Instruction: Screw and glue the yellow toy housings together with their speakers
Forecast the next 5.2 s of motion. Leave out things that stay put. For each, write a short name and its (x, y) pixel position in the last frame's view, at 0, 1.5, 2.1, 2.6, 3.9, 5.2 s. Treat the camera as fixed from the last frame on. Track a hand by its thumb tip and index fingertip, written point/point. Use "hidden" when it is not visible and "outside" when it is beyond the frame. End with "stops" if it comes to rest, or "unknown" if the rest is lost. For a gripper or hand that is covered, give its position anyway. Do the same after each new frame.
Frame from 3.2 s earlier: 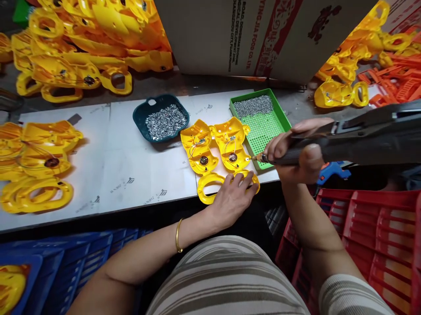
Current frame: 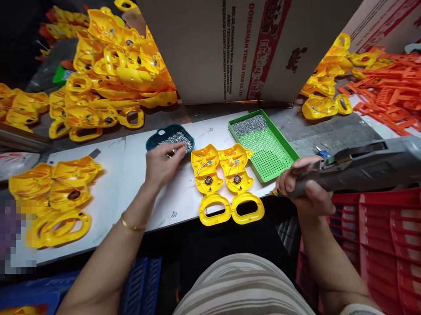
grey electric screwdriver: (359, 171) (307, 206) (309, 202) (300, 177) (278, 169) (280, 164)
left hand: (188, 151)/(187, 149) (243, 216)/(245, 199) (243, 216)/(245, 198) (252, 223)/(248, 204) (252, 219)/(256, 202) (261, 227)/(258, 206)
right hand: (309, 183)/(298, 167) (304, 216)/(290, 197) (289, 215)/(281, 209) (270, 184)/(262, 168) (255, 176)/(252, 165) unknown

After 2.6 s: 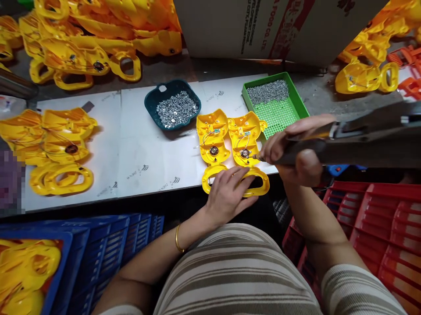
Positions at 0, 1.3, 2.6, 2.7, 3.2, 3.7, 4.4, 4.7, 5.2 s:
grey electric screwdriver: (352, 143) (319, 131) (328, 122) (329, 122) (352, 98) (341, 147) (321, 146) (289, 160) (274, 151)
left hand: (256, 195)/(254, 177) (254, 192)/(262, 177) (263, 200)/(262, 181) (265, 203)/(262, 178) (252, 180)/(251, 161) (186, 116)/(184, 110) (212, 158)/(213, 154) (221, 176)/(221, 170) (221, 178)/(223, 173)
right hand: (303, 150)/(290, 132) (282, 140)/(278, 127) unknown

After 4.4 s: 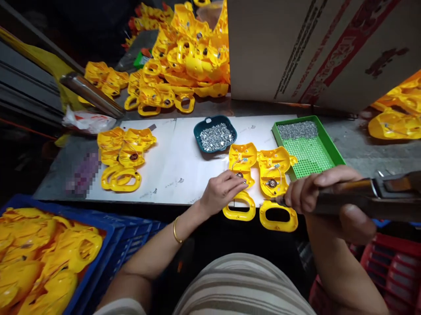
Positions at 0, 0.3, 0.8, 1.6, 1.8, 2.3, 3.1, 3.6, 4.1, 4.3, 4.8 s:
grey electric screwdriver: (368, 197) (341, 203) (324, 192) (311, 156) (306, 151) (302, 151) (396, 142) (333, 167) (378, 187) (368, 183) (329, 185)
left hand: (245, 182)/(246, 178) (250, 200)/(251, 195) (251, 202)/(252, 198) (253, 213)/(250, 195) (255, 214)/(251, 195) (255, 216)/(253, 195) (236, 183)/(240, 177) (216, 135)/(213, 137) (218, 140)/(220, 138) (232, 171)/(236, 168) (245, 197)/(247, 182)
right hand: (351, 212)/(326, 188) (322, 215)/(307, 193) (309, 205)/(297, 186) (271, 166)/(270, 156) (266, 165)/(265, 154) (259, 169)/(260, 158) (316, 169)/(301, 156) (301, 191)/(283, 171) (329, 202)/(314, 183) (336, 196)/(321, 180) (304, 196)/(292, 180)

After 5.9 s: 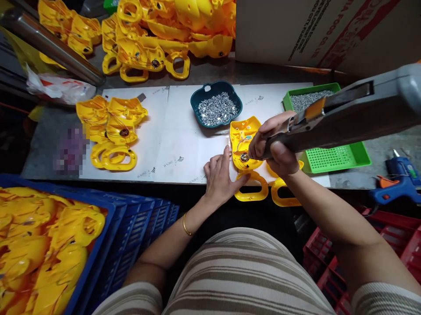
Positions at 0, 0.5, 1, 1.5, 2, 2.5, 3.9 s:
grey electric screwdriver: (339, 118) (358, 121) (379, 124) (403, 127) outside outside outside
yellow toy housing with speaker: (247, 157) (246, 156) (249, 155) (250, 154) (248, 154) (261, 155) (257, 157)
left hand: (249, 175)/(229, 144) (249, 172)/(232, 145) (248, 171)/(227, 142) (244, 156)/(243, 155) (240, 155)/(241, 156) (255, 169)/(254, 170) (264, 182)/(267, 177)

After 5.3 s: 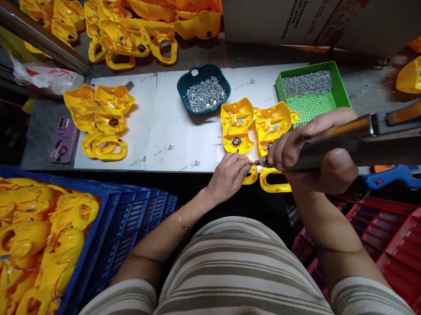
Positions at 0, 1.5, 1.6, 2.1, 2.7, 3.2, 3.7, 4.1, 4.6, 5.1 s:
grey electric screwdriver: hidden (269, 83) (265, 83) (334, 65) hidden outside (399, 136) (376, 135) (417, 152) outside
yellow toy housing with speaker: (237, 139) (234, 139) (234, 139) (235, 139) (239, 139) (242, 136) (243, 138) (243, 138) (246, 129) (243, 132)
yellow toy housing with speaker and side tab: (273, 143) (273, 143) (273, 143) (273, 143) (273, 143) (278, 144) (274, 142) (275, 142) (278, 134) (275, 143)
left hand: (251, 167)/(253, 167) (243, 156)/(223, 129) (243, 156)/(223, 129) (242, 152)/(229, 144) (233, 154)/(221, 131) (270, 165)/(273, 138) (264, 157)/(270, 133) (265, 158)/(271, 133) (268, 150)/(274, 127) (263, 159)/(278, 138)
right hand: (331, 155)/(311, 139) (236, 119)/(232, 109) (235, 119)/(233, 108) unknown

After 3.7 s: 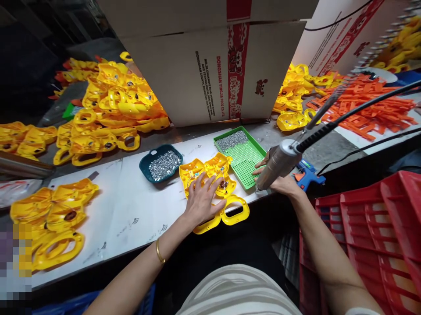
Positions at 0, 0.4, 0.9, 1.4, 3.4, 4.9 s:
grey electric screwdriver: (278, 164) (276, 164) (299, 167) (293, 168) (283, 157) (283, 157)
yellow toy housing with speaker: (199, 192) (198, 191) (197, 182) (193, 186) (203, 200) (194, 201)
yellow toy housing with speaker and side tab: (226, 186) (226, 185) (226, 178) (226, 186) (191, 172) (191, 174)
blue hot glue gun: (308, 176) (308, 176) (308, 176) hidden (322, 187) (262, 204)
left hand: (224, 199)/(222, 179) (224, 200)/(223, 179) (225, 193)/(223, 174) (222, 201)/(228, 182) (177, 208)/(197, 203) (232, 211)/(221, 182)
right hand: (257, 180)/(256, 176) (262, 184)/(259, 184) (272, 188)/(273, 191) (271, 195)/(277, 177) (306, 199)/(312, 198) (258, 219)/(254, 226)

